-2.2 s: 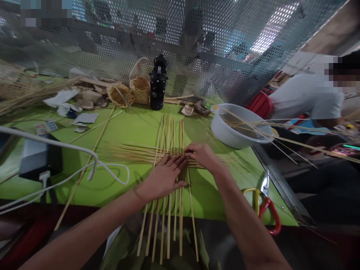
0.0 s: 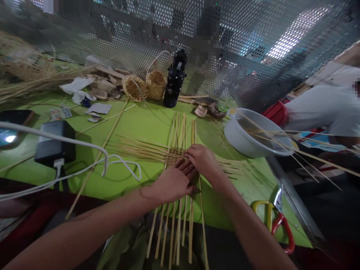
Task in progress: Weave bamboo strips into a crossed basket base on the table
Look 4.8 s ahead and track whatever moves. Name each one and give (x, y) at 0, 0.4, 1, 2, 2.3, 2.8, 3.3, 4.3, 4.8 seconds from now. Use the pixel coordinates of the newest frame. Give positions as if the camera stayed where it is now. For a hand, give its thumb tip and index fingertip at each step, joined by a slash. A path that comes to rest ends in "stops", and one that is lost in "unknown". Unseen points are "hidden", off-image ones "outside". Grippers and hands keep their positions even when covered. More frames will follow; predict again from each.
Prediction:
left hand: (197, 189)/(198, 170) (196, 188)/(198, 170) (197, 189)/(195, 176) (194, 187)/(193, 180) (198, 189)/(198, 170) (197, 189)/(195, 175) (197, 188)/(197, 171) (179, 159)/(182, 151) (179, 160)/(184, 152)
right hand: (187, 154)/(185, 157) (185, 153)/(184, 155) (180, 153)/(180, 157) (175, 152)/(175, 156) (179, 151)/(178, 153) (179, 152)/(179, 156) (181, 153)/(179, 156) (196, 157)/(189, 155) (195, 159)/(188, 154)

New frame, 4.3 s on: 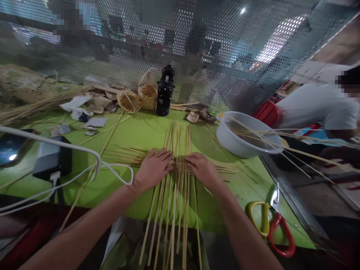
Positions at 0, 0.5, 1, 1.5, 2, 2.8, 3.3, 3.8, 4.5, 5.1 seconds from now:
left hand: (172, 165)/(175, 157) (172, 166)/(177, 158) (181, 171)/(184, 161) (176, 158)/(182, 156) (189, 169)/(190, 156) (187, 166)/(189, 154) (171, 162)/(181, 159) (172, 162)/(184, 160) (171, 159)/(181, 160) (162, 155)/(173, 155)
right hand: (188, 162)/(182, 160) (188, 164)/(181, 160) (196, 159)/(191, 158) (194, 161)/(193, 163) (194, 161)/(194, 163) (199, 159)/(195, 160) (190, 161)/(188, 162) (186, 160)/(186, 161) (187, 161)/(185, 163) (183, 159)/(178, 159)

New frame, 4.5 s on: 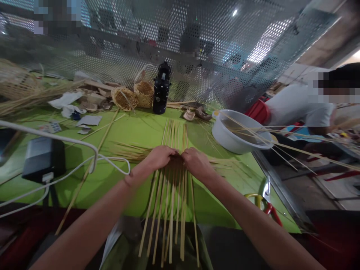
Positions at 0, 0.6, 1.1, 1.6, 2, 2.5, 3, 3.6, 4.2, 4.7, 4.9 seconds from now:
woven bamboo strip base: (175, 160) (171, 159) (168, 159) (168, 161) (168, 161) (165, 161) (167, 162) (166, 163) (167, 163) (169, 162) (171, 163)
left hand: (170, 157)/(179, 157) (161, 153)/(171, 152) (157, 156)/(166, 158) (157, 154)/(168, 155) (158, 155)/(169, 154) (149, 156)/(156, 154) (151, 154)/(157, 155) (154, 155)/(155, 158) (155, 155)/(156, 157) (162, 155)/(164, 156) (163, 156)/(165, 156)
right hand: (185, 158)/(183, 160) (181, 157)/(176, 157) (175, 156)/(171, 157) (172, 158)/(170, 158) (172, 157)/(170, 158) (169, 158)/(166, 159) (171, 157)/(167, 159) (168, 159)/(167, 161) (173, 155)/(169, 158) (179, 159)/(172, 160) (180, 159)/(173, 161)

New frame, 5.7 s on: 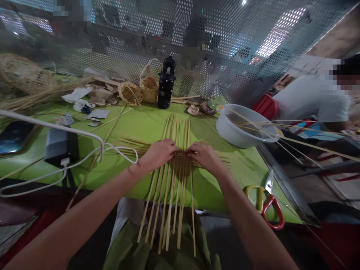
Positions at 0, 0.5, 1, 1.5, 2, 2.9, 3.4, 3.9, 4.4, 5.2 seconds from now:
left hand: (172, 154)/(175, 153) (178, 171)/(177, 165) (180, 171)/(178, 165) (182, 173)/(183, 167) (180, 174)/(177, 171) (177, 161)/(181, 158) (168, 153)/(173, 156) (176, 151)/(175, 156) (174, 152)/(175, 156) (167, 152)/(172, 152)
right hand: (190, 154)/(185, 155) (187, 154)/(187, 157) (188, 154)/(187, 157) (195, 155)/(192, 156) (195, 156)/(195, 160) (191, 156)/(190, 156) (188, 156)/(188, 157) (189, 155)/(189, 159) (190, 159)/(188, 161) (181, 156)/(176, 155)

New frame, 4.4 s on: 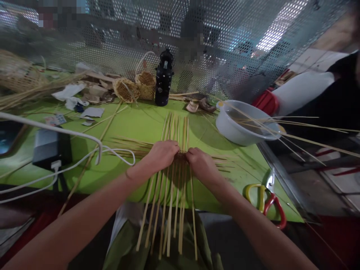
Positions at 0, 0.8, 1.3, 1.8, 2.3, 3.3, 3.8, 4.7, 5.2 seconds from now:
woven bamboo strip base: (177, 157) (174, 155) (173, 157) (174, 151) (175, 149) (175, 143) (176, 143) (176, 144) (180, 145)
left hand: (172, 152)/(174, 155) (165, 152)/(170, 151) (141, 203)/(165, 175) (168, 178)/(177, 164) (164, 148)/(167, 136) (163, 135)/(167, 129) (172, 150)/(177, 140) (165, 138)/(161, 135) (169, 134)/(166, 128)
right hand: (189, 158)/(187, 160) (180, 155)/(175, 154) (199, 212)/(182, 186) (186, 186)/(179, 168) (195, 161)/(189, 143) (189, 145)/(182, 136) (184, 152)/(176, 143) (194, 149)/(186, 139) (194, 142)/(194, 133)

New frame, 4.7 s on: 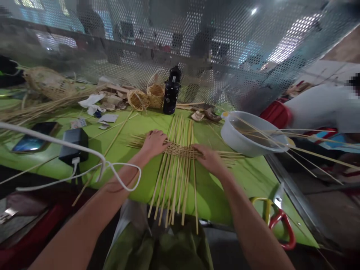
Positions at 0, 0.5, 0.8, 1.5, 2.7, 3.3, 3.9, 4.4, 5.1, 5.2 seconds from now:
left hand: (170, 144)/(167, 141) (174, 141)/(171, 135) (171, 143)/(168, 138) (182, 158)/(186, 147) (179, 146)/(181, 147) (179, 145)/(182, 145) (171, 145)/(173, 144) (172, 144)/(170, 146) (171, 147)/(172, 146) (172, 148)/(172, 146)
right hand: (197, 156)/(190, 146) (198, 149)/(198, 141) (197, 152)/(195, 143) (194, 197)/(183, 181) (195, 149)/(192, 149) (195, 149)/(193, 151) (193, 150)/(191, 152) stops

